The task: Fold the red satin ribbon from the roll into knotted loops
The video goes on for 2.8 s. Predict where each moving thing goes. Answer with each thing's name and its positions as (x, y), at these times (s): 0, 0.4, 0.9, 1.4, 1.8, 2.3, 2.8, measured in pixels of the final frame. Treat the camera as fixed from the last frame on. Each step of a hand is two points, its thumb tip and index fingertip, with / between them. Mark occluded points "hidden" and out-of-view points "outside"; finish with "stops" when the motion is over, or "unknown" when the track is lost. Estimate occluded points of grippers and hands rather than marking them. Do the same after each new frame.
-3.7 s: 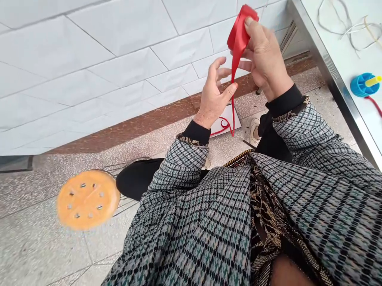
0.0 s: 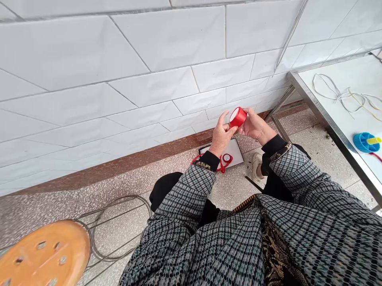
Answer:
left hand: (238, 128)/(235, 117) (237, 132)/(233, 112) (239, 133)/(230, 112) (236, 124)/(231, 122) (237, 124)/(230, 127) (241, 128)/(235, 128) (238, 128)/(233, 132)
right hand: (240, 109)/(237, 115) (237, 113)/(233, 120) (235, 110)/(229, 122) (233, 111)/(236, 108) (236, 112)/(239, 109) (241, 108)/(241, 110) (240, 109)/(236, 118)

